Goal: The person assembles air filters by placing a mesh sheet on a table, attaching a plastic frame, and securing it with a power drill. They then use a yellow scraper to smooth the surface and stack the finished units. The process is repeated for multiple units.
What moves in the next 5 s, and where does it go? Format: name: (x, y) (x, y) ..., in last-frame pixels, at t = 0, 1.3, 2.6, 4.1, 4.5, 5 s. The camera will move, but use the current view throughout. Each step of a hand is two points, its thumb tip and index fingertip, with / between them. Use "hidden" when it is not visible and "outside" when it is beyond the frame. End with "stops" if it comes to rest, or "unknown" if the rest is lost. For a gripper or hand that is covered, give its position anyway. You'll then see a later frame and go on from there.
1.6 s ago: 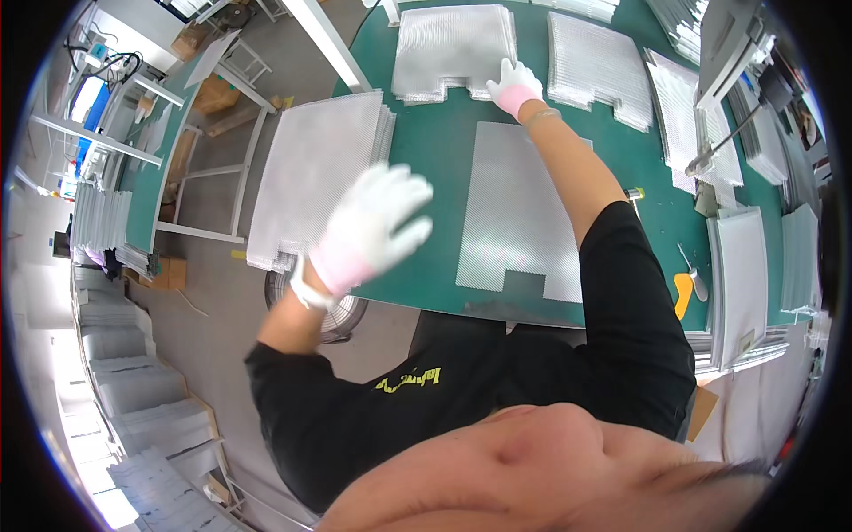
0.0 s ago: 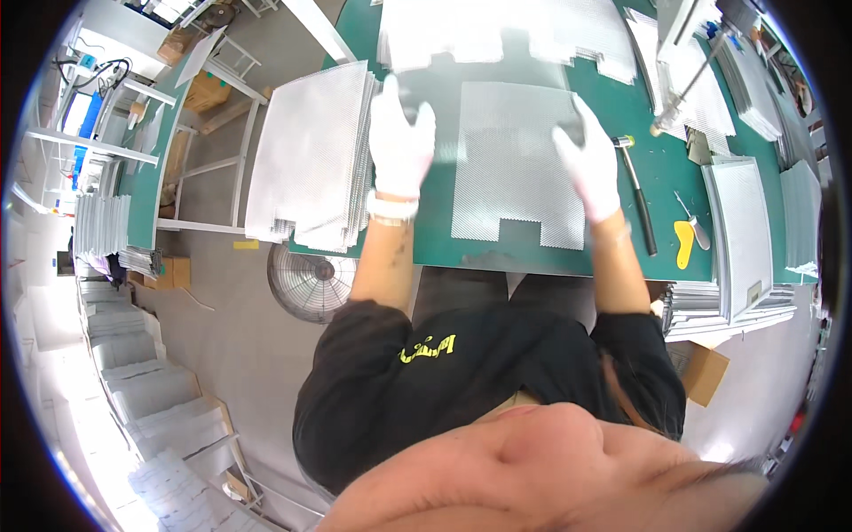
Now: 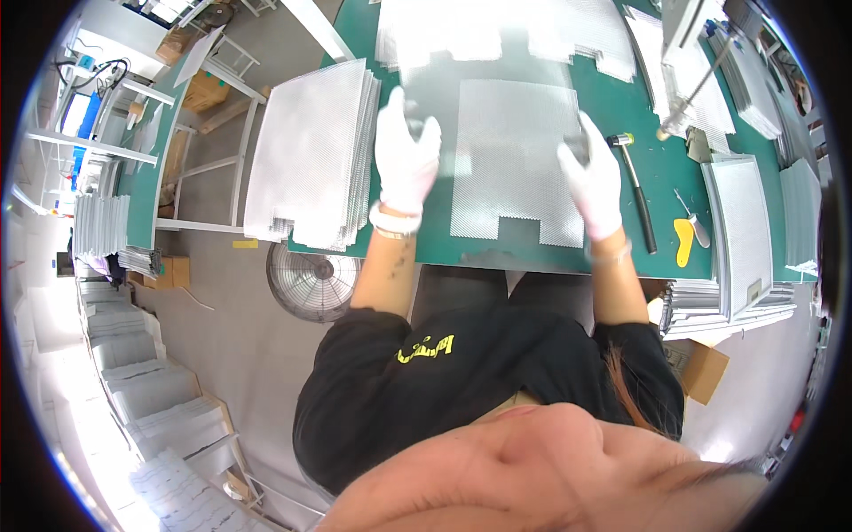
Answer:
notched metal mesh sheet: (490, 117) (519, 154) (519, 158) (521, 150) stops
notched metal mesh sheet: (493, 117) (637, 224) (690, 186) stops
left hand: (432, 116)/(398, 84) (461, 184)/(444, 152) (473, 195)/(461, 161) (468, 197)/(466, 162) (475, 192)/(466, 151) (479, 194)/(456, 143)
right hand: (562, 143)/(580, 111) (681, 300)/(696, 274) (565, 211)/(600, 173) (574, 164)/(587, 142) (546, 37)/(564, 48) (555, 1)/(558, 0)

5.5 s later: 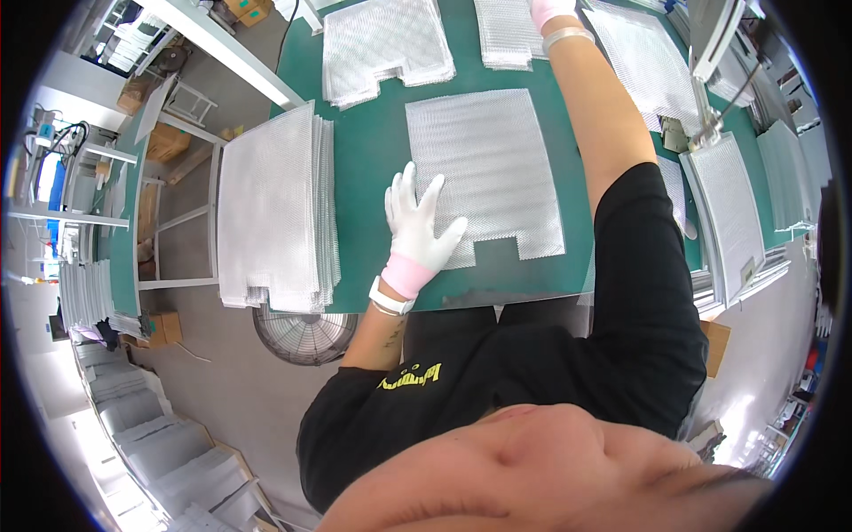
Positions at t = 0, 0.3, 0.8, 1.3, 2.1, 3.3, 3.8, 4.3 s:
notched metal mesh sheet: (672, 193) (672, 193) (672, 193) (672, 193) (672, 193) (655, 207) (499, 191) (480, 179)
notched metal mesh sheet: (532, 27) (539, 23) (501, 54) (481, 171) (478, 178) (483, 179) (483, 179) hidden
left hand: (458, 224)/(437, 180) (457, 206)/(436, 164) (452, 62)/(470, 41) (438, 224)/(379, 185) (440, 216)/(421, 187) (605, 267)/(613, 221) (449, 236)/(425, 202) (448, 225)/(421, 194)
right hand: outside outside (519, 95)/(527, 48) (558, 227)/(591, 166) (538, 223)/(548, 185) (663, 277)/(693, 260) (557, 229)/(572, 181) (538, 211)/(555, 165)

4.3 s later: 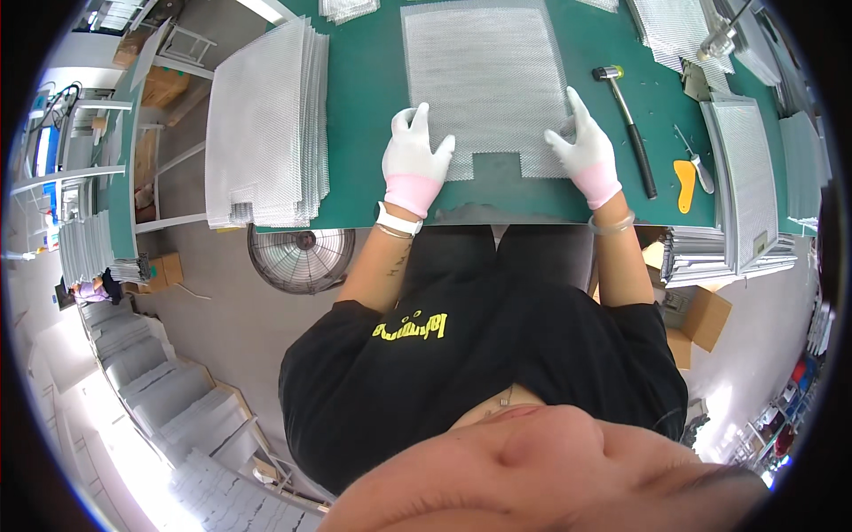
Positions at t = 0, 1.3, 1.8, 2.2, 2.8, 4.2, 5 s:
notched metal mesh sheet: hidden (680, 32) (496, 76) (486, 78) (484, 89) stops
left hand: (450, 139)/(422, 105) (490, 131)/(480, 88) (443, 128)/(416, 87) (451, 134)/(428, 99) (448, 135)/(427, 102) (439, 139)/(432, 101) unknown
right hand: (549, 134)/(570, 88) (679, 36)/(705, 33) (577, 130)/(614, 75) (552, 129)/(579, 82) (544, 130)/(556, 97) (675, 83)/(664, 69) (713, 76)/(718, 70)

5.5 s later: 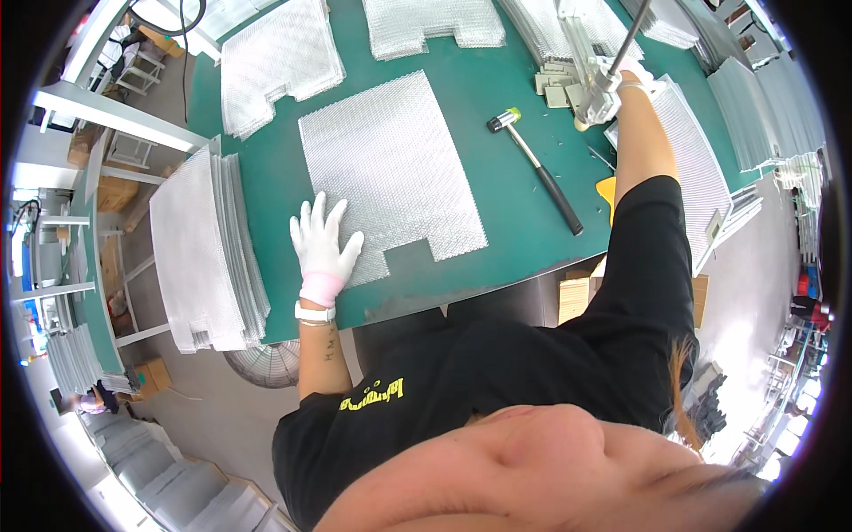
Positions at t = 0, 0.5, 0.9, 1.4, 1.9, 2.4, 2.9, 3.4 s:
notched metal mesh sheet: (390, 173) (390, 173) (399, 208) (404, 221) stops
grey plastic latch piece: hidden (600, 58) (579, 129) (465, 370) (435, 310) (435, 306) (433, 309) (429, 312)
right hand: (596, 59)/(615, 67) (618, 57)/(627, 59) (609, 113)/(593, 108) (475, 368)/(469, 356) (446, 303)/(428, 305) (442, 304)/(430, 308) (433, 307)/(434, 318) (459, 290)/(450, 292)

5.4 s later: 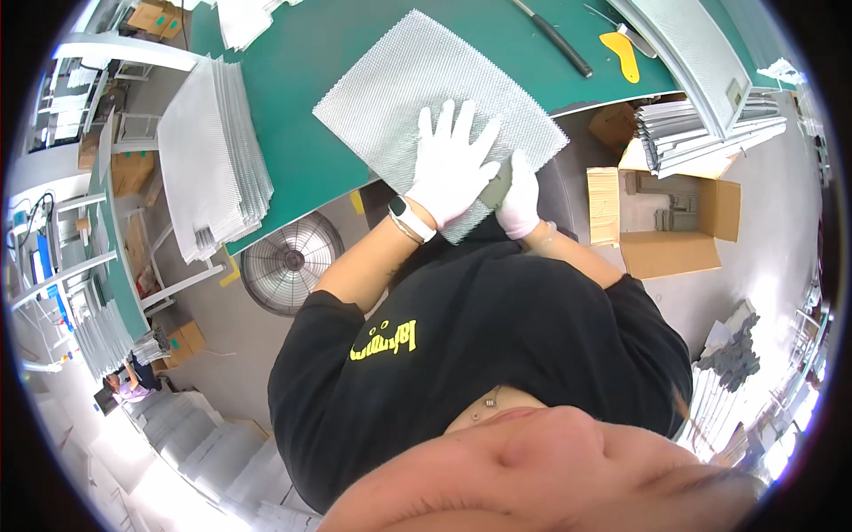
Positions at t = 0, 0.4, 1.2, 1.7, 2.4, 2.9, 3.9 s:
notched metal mesh sheet: (437, 113) (434, 70) (415, 56) (415, 56) (420, 80) (387, 28) (386, 34)
grey plastic latch piece: (495, 189) (462, 141) (433, 118) (433, 118) (430, 156) (398, 79) (407, 87)
folding aluminium frame strip: hidden hidden (617, 166) (611, 225) (542, 178) (521, 149) (530, 146)
left hand: (493, 164)/(494, 118) (467, 118)/(476, 83) (527, 182)/(533, 153) (227, 215)/(274, 170) (481, 146)/(497, 136) (464, 54)/(472, 49) (475, 101)/(484, 86)
right hand: (509, 155)/(492, 159) (588, 144)/(592, 143) (550, 170)/(529, 171) (758, 131)/(747, 120) (506, 80)/(489, 84) (509, 109)/(496, 81) (466, 54)/(464, 49)

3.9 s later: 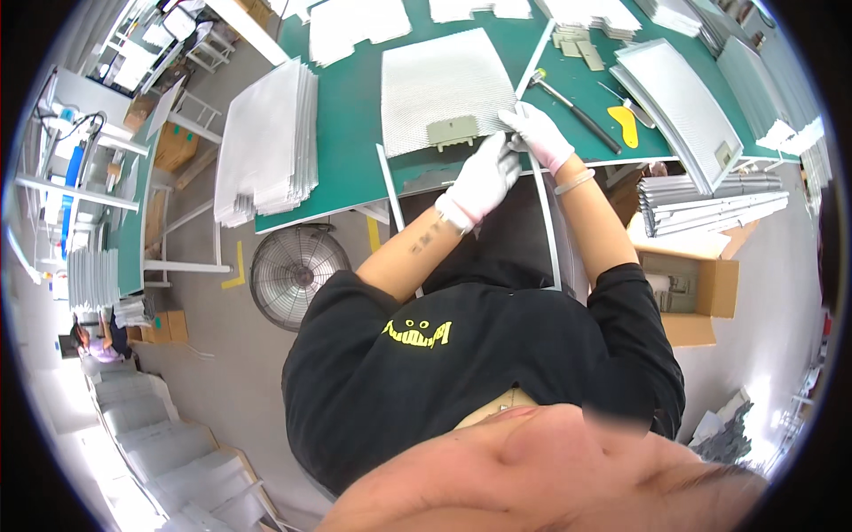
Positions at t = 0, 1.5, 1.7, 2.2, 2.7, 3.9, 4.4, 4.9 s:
notched metal mesh sheet: (445, 88) outside outside outside (450, 5) (453, 85) (489, 239) (489, 240)
grey plastic latch piece: (453, 132) (404, 56) (440, 32) (452, 45) (457, 99) (449, 125) (458, 142) (459, 143)
folding aluminium frame strip: (543, 199) (441, 174) (445, 143) (448, 133) (458, 141) (443, 121) (458, 138) (458, 137)
left hand: (504, 149)/(514, 139) (277, 103)/(273, 77) (326, 45)/(322, 34) (355, 45)/(350, 41) (392, 108)/(390, 90) (348, 74)/(344, 58) (422, 203)/(446, 171) (394, 183)/(413, 167)
right hand: (504, 113)/(503, 111) (501, 11)/(513, 9) (524, 2)/(540, 11) (535, 27)/(539, 24) (521, 81)/(518, 62) (551, 34)/(545, 28) (605, 244)/(607, 222) (604, 246)/(604, 224)

